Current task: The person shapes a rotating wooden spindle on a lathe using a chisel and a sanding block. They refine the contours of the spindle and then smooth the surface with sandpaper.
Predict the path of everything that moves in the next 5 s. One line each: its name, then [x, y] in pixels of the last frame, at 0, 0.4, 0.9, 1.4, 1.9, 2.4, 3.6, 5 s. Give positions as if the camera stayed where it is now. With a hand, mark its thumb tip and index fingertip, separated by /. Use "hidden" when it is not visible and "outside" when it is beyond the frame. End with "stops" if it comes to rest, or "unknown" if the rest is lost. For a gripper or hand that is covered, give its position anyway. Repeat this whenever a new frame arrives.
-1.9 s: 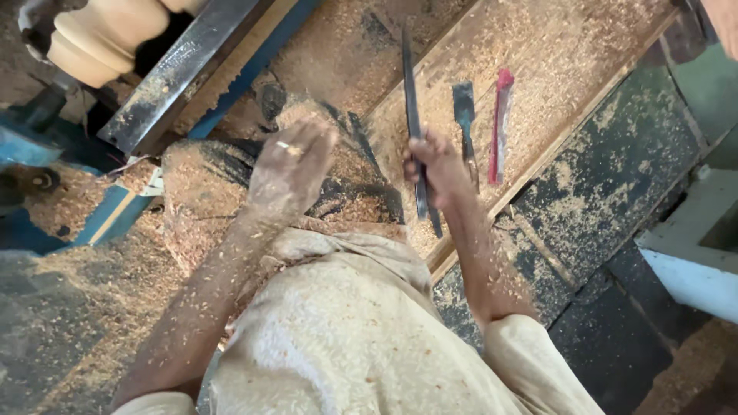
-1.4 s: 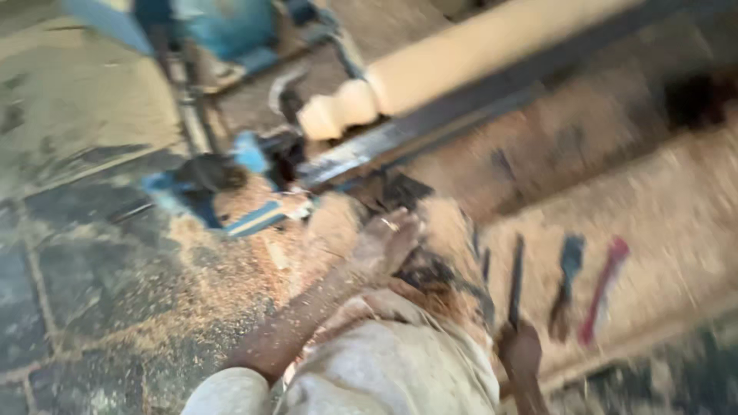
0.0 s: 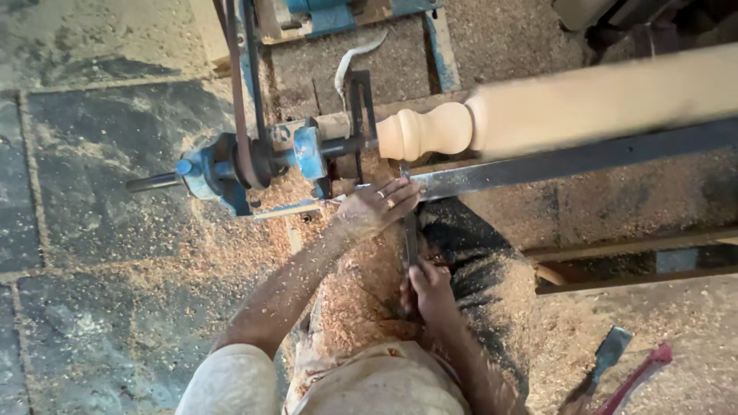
left hand: [404, 204]/[419, 191] [399, 210]/[415, 192] [410, 206]/[416, 185] [396, 193]/[413, 181] [400, 194]/[413, 182] [399, 200]/[413, 180] [391, 206]/[407, 181] [391, 200]/[405, 179]
right hand: [410, 268]/[404, 271] [417, 278]/[402, 278] [415, 273]/[421, 247] [416, 268]/[420, 243] [418, 267]/[423, 241] [419, 264]/[423, 238] [414, 265]/[419, 240] [404, 263]/[411, 239]

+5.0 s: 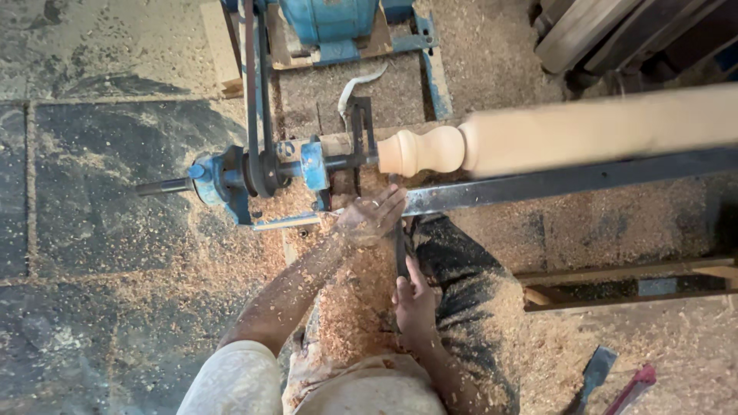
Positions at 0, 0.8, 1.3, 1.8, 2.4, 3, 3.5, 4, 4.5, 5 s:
long dark steel turning gouge: [400, 248] [398, 251] [401, 249] [404, 248] [409, 245] [410, 241] [413, 239] [403, 249] [404, 252] [410, 247]
left hand: [387, 218]/[402, 198] [388, 217]/[405, 201] [410, 205]/[420, 189] [414, 206]/[428, 194] [395, 211]/[407, 201] [388, 211]/[403, 198] [383, 214]/[400, 194] [385, 218]/[408, 201] stops
right hand: [399, 279]/[405, 256] [394, 284]/[404, 261] [400, 282]/[407, 258] [404, 280]/[412, 257] [412, 275]/[415, 251] [418, 271]/[420, 247] [421, 267]/[422, 242] [401, 281]/[406, 257] [405, 283]/[409, 259] [414, 278]/[417, 254]

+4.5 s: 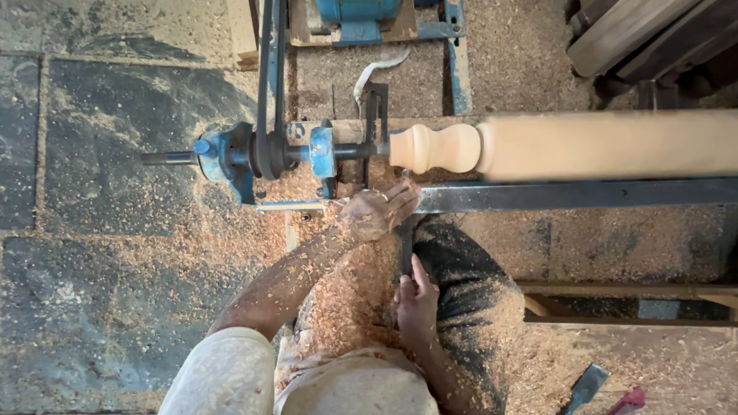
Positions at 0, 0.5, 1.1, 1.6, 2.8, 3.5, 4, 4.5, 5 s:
long dark steel turning gouge: [406, 247] [412, 242] [416, 240] [419, 239] [446, 243] [445, 243] [438, 239] [432, 239] [428, 242]
left hand: [390, 212]/[413, 195] [394, 211]/[416, 195] [377, 214]/[407, 185] [346, 227]/[398, 178] [421, 219]/[445, 196] [408, 200]/[428, 180] [398, 196]/[429, 182] [409, 201]/[435, 186] [414, 209]/[441, 190]
right hand: [403, 278]/[410, 255] [413, 274]/[418, 251] [421, 268]/[425, 245] [424, 265]/[425, 240] [455, 278]/[452, 254] [452, 276]/[454, 250] [442, 272]/[445, 248] [432, 273]/[438, 250] [420, 272]/[429, 249]

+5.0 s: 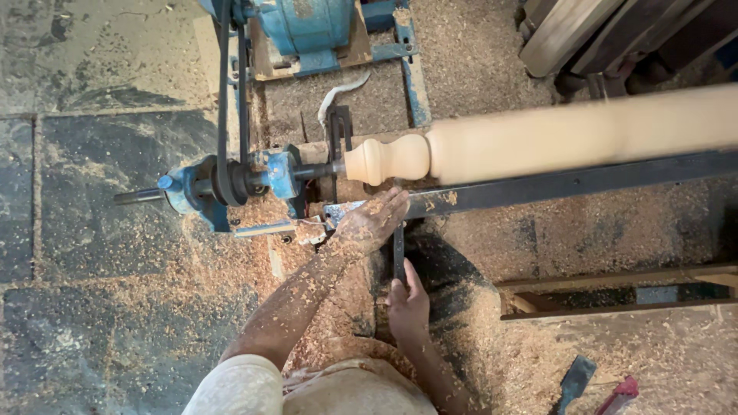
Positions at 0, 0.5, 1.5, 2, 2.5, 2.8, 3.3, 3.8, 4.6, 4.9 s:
long dark steel turning gouge: [399, 251] [415, 253] [421, 249] [418, 252] [424, 249] [425, 248] [426, 245] [432, 243] [437, 234] [440, 235]
left hand: [383, 222]/[404, 200] [403, 219]/[427, 204] [392, 223]/[415, 207] [395, 211]/[417, 199] [398, 217]/[418, 201] [397, 217]/[416, 201] [394, 216]/[411, 201] [393, 215]/[408, 199] [410, 222]/[409, 196] [414, 222]/[416, 199]
right hand: [394, 282]/[403, 259] [410, 286]/[415, 265] [428, 286]/[432, 260] [418, 286]/[424, 260] [430, 288]/[435, 262] [431, 281]/[435, 255] [440, 280]/[443, 256] [441, 270]/[439, 243] [458, 260]/[453, 237] [461, 261]/[458, 236]

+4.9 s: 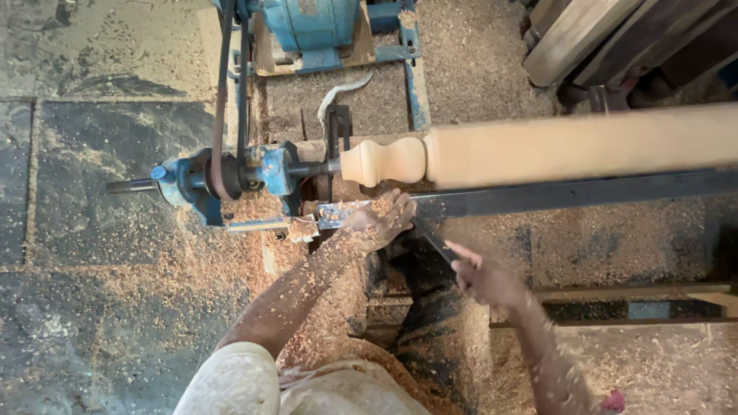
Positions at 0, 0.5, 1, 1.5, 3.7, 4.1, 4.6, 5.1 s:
long dark steel turning gouge: [435, 240] [408, 257] [411, 254] [415, 249] outside [479, 403] [482, 379] [482, 379]
flat steel skew chisel: hidden hidden hidden hidden [462, 379] [462, 379] [508, 387] [473, 337]
left hand: [410, 226]/[412, 203] [392, 205]/[417, 194] [389, 218]/[412, 207] [389, 220]/[407, 200] [361, 207]/[348, 165] [370, 244]/[345, 205] [406, 280]/[417, 257] [461, 292]/[462, 286]
right hand: [454, 267]/[453, 242] [404, 291]/[412, 266] [414, 290]/[421, 265] [423, 282]/[428, 257] outside outside/[461, 410] [496, 389]/[496, 391] [458, 316]/[459, 292]

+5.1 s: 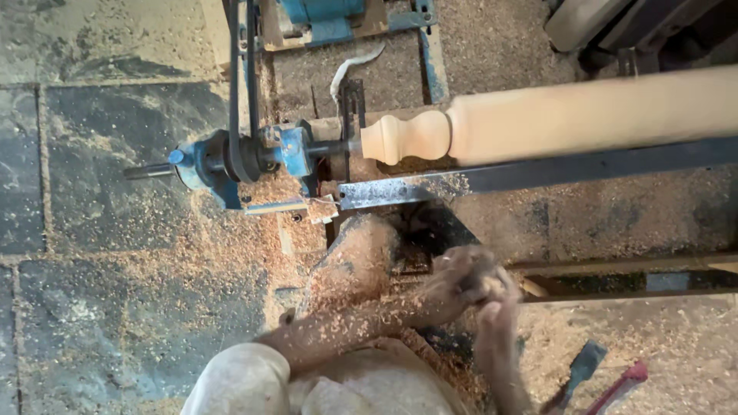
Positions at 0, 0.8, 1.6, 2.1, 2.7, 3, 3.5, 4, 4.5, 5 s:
flat steel skew chisel: [497, 318] [433, 230] [435, 218] [422, 227] [408, 233] [401, 233] [411, 229] [430, 220] [536, 343] [497, 395]
left hand: [489, 276]/[490, 269] [396, 226]/[425, 197] [400, 227]/[423, 186] [407, 215]/[418, 191] [407, 210]/[411, 194] [408, 211]/[408, 197] [408, 208]/[413, 194] [403, 212]/[418, 189] [420, 150]/[404, 127] [419, 175]/[410, 156]
right hand: [486, 300]/[486, 275] [451, 263]/[445, 261] [451, 250]/[453, 239] [434, 255]/[431, 239] [411, 259]/[414, 239] [400, 260]/[407, 242] [418, 257]/[422, 238] [445, 248]/[440, 228] [523, 370]/[537, 357] outside/[506, 414]

